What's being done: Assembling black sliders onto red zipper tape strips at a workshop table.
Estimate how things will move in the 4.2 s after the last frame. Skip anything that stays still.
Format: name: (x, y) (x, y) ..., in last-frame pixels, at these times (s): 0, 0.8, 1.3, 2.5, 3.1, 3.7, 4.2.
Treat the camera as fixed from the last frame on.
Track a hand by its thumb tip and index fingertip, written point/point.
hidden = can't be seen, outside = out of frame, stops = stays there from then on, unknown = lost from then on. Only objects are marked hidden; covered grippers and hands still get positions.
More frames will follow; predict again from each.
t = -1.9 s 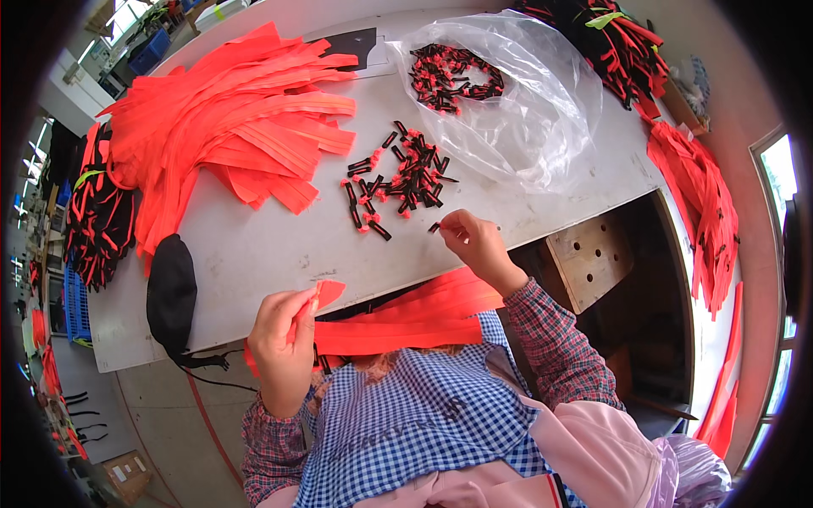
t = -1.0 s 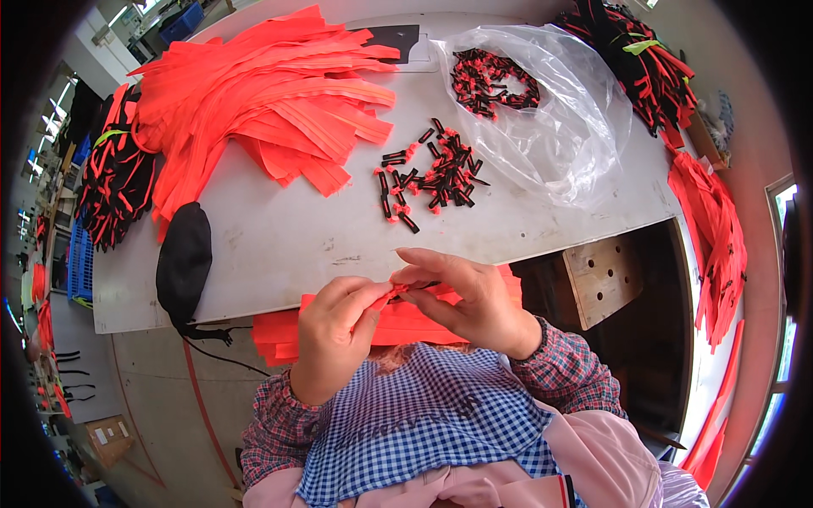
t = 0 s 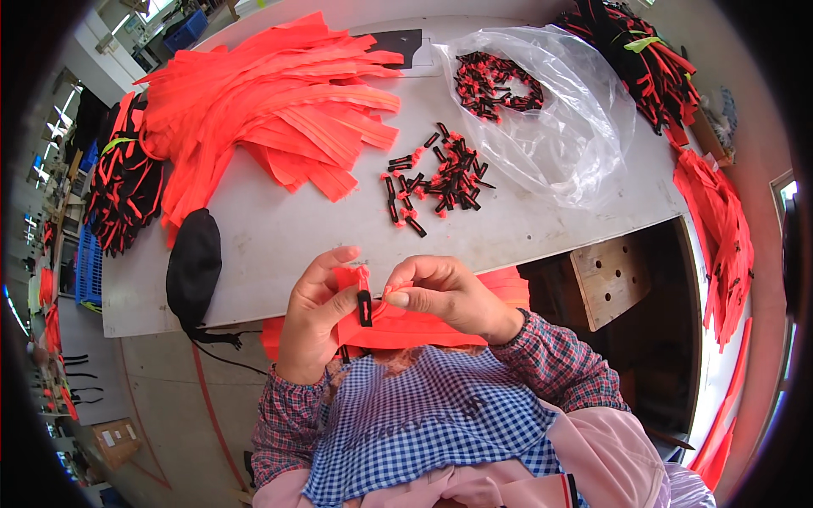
red zipper tape strip: (352, 292) (379, 307) (371, 300) (388, 324) (390, 324) (383, 314) (232, 363)
black zipper slider: (365, 306) (367, 329) (385, 315) (356, 332) (356, 332) (349, 327) (349, 281)
left hand: (352, 285)/(352, 258) (369, 309)/(380, 288) (371, 307)/(371, 283) (368, 328)/(378, 311) (371, 330)/(380, 313) (378, 321)/(378, 299) (384, 301)/(377, 298)
right hand: (399, 298)/(388, 299) (387, 309)/(381, 316) (389, 308)/(381, 288) (391, 337)/(387, 314) (391, 336)/(387, 316) (392, 314)/(391, 303) (378, 274)/(387, 276)

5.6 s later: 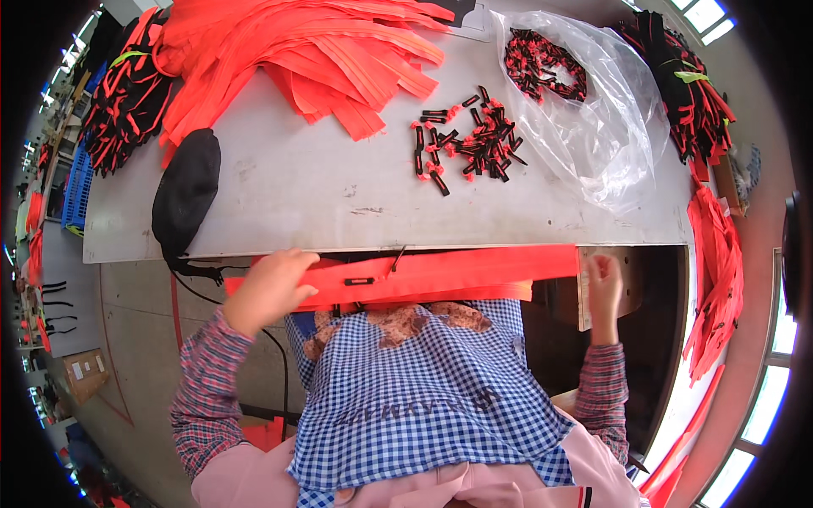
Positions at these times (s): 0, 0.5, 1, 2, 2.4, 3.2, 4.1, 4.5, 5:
red zipper tape strip: (406, 274) (389, 258) stops
red zipper tape strip: hidden hidden hidden (383, 144) (321, 209) (353, 305) (299, 263) (281, 225) (415, 250)
left hand: (312, 287)/(313, 258) (338, 281)/(345, 253) (274, 86)/(265, 65) (355, 201)/(352, 194) (320, 144)/(337, 132) (385, 222)/(392, 208) (229, 168)/(224, 157) (173, 167)/(170, 152) (408, 213)/(418, 199)
right hand: (593, 255)/(594, 259) (430, 197)/(420, 180) (464, 180)/(460, 166) (400, 122)/(372, 123) (340, 308)/(327, 289) (399, 231)/(392, 223) (445, 177)/(453, 165) (453, 163)/(460, 160) (452, 229)/(457, 208)

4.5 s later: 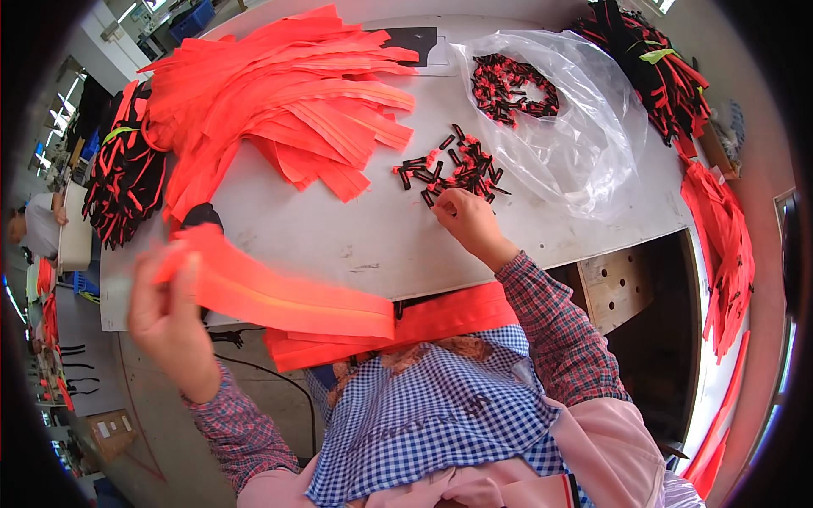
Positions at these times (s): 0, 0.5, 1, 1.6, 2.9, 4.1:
red zipper tape strip: (286, 302) (405, 308) (407, 320) (410, 329) (401, 324) (412, 334)
black zipper slider: hidden (438, 273) hidden hidden (405, 291) (390, 321)
left hand: (183, 263)/(178, 249) (395, 276)/(400, 263) (397, 282)/(401, 267) (399, 286)/(401, 270) (393, 287)/(394, 256) (396, 299)/(407, 277)
right hand: (438, 209)/(445, 204) (435, 285)/(435, 266) (432, 290)/(414, 265) (425, 291)/(410, 261) (415, 279)/(408, 270) (415, 289)/(421, 294)

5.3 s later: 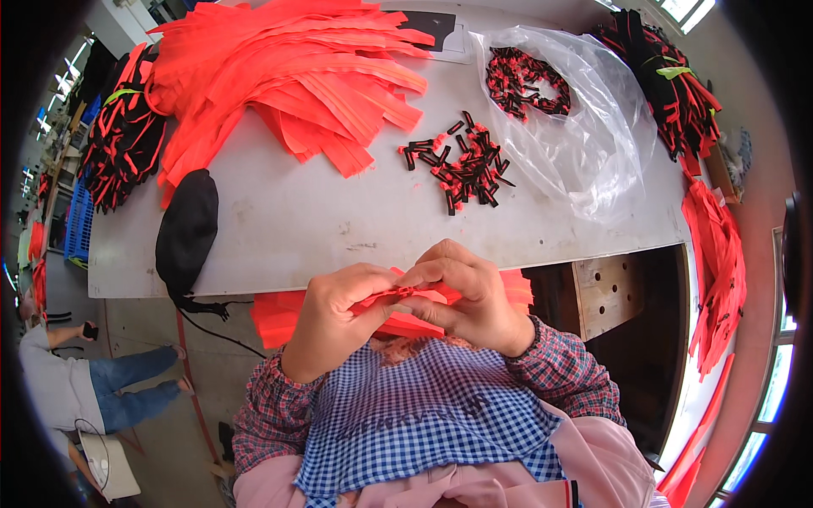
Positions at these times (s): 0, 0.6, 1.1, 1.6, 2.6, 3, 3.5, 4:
black zipper slider: (399, 293) hidden hidden (413, 322) (402, 316) (406, 303) (408, 302) (425, 306)
left hand: (394, 303)/(403, 284) (400, 308)/(410, 292) (410, 305)/(415, 289) (416, 313)/(417, 294) (397, 302)/(406, 300) (401, 288)/(411, 285) (398, 285)/(407, 280) (414, 275)/(409, 285)
right hand: (408, 311)/(405, 286) (410, 322)/(408, 297) (414, 317)/(417, 296) (410, 323)/(421, 305) (407, 298)/(408, 309) (413, 287)/(405, 293) (420, 280)/(415, 281) (420, 258)/(421, 260)

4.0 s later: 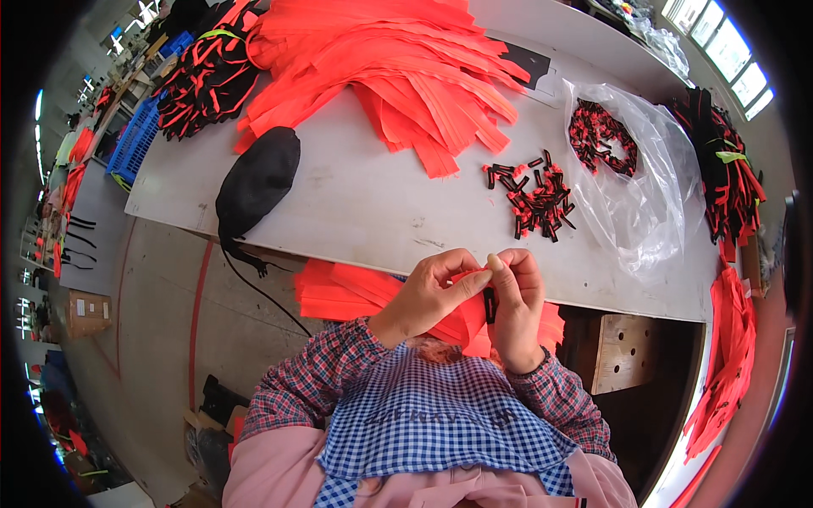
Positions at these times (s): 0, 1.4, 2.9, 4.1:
red zipper tape strip: (467, 317) (467, 317) (454, 277) (453, 273)
black zipper slider: (489, 304) (483, 287) (453, 299) (448, 301)
left hand: (489, 274)/(479, 283) (501, 257)/(492, 262) (452, 283)/(460, 260) (450, 272)/(455, 260)
right hand: (497, 260)/(497, 263) (504, 242)/(509, 251) (486, 294)/(489, 269) (512, 219)/(518, 214)

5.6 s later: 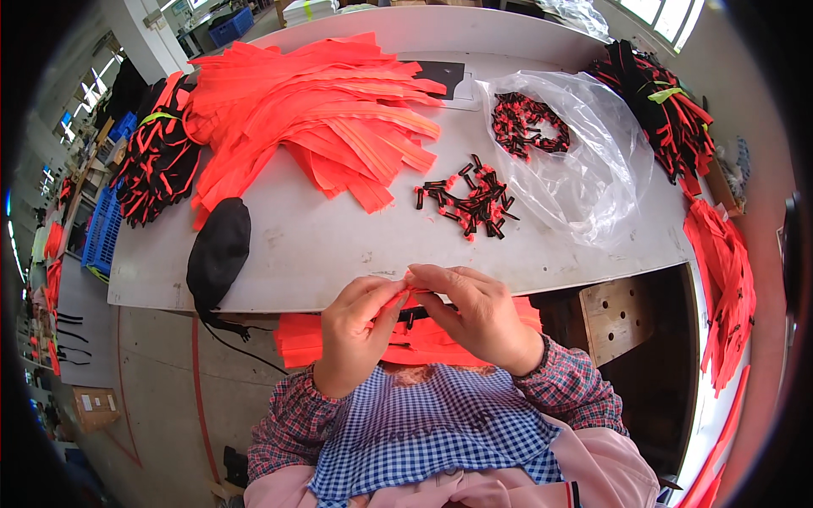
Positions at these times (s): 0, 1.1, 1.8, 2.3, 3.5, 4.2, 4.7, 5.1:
red zipper tape strip: (394, 302) (399, 298) (399, 286) (400, 300) (398, 318) (398, 321) (398, 318) (396, 309)
black zipper slider: hidden (416, 282) (422, 293) (379, 311) (406, 312) (414, 324) (419, 332) (419, 331)
left hand: (398, 297)/(400, 282) (401, 295)/(403, 280) (397, 290)/(400, 271) (392, 295)/(400, 266) (406, 319)/(410, 301) (406, 325)/(409, 312) (412, 315)/(411, 305) (412, 313)/(404, 308)
right hand: (424, 301)/(418, 269) (426, 294)/(420, 257) (433, 279)/(435, 249) (423, 292)/(415, 299) (418, 328)/(417, 306) (419, 332)/(418, 317) (413, 325)/(416, 312) (422, 305)/(418, 307)

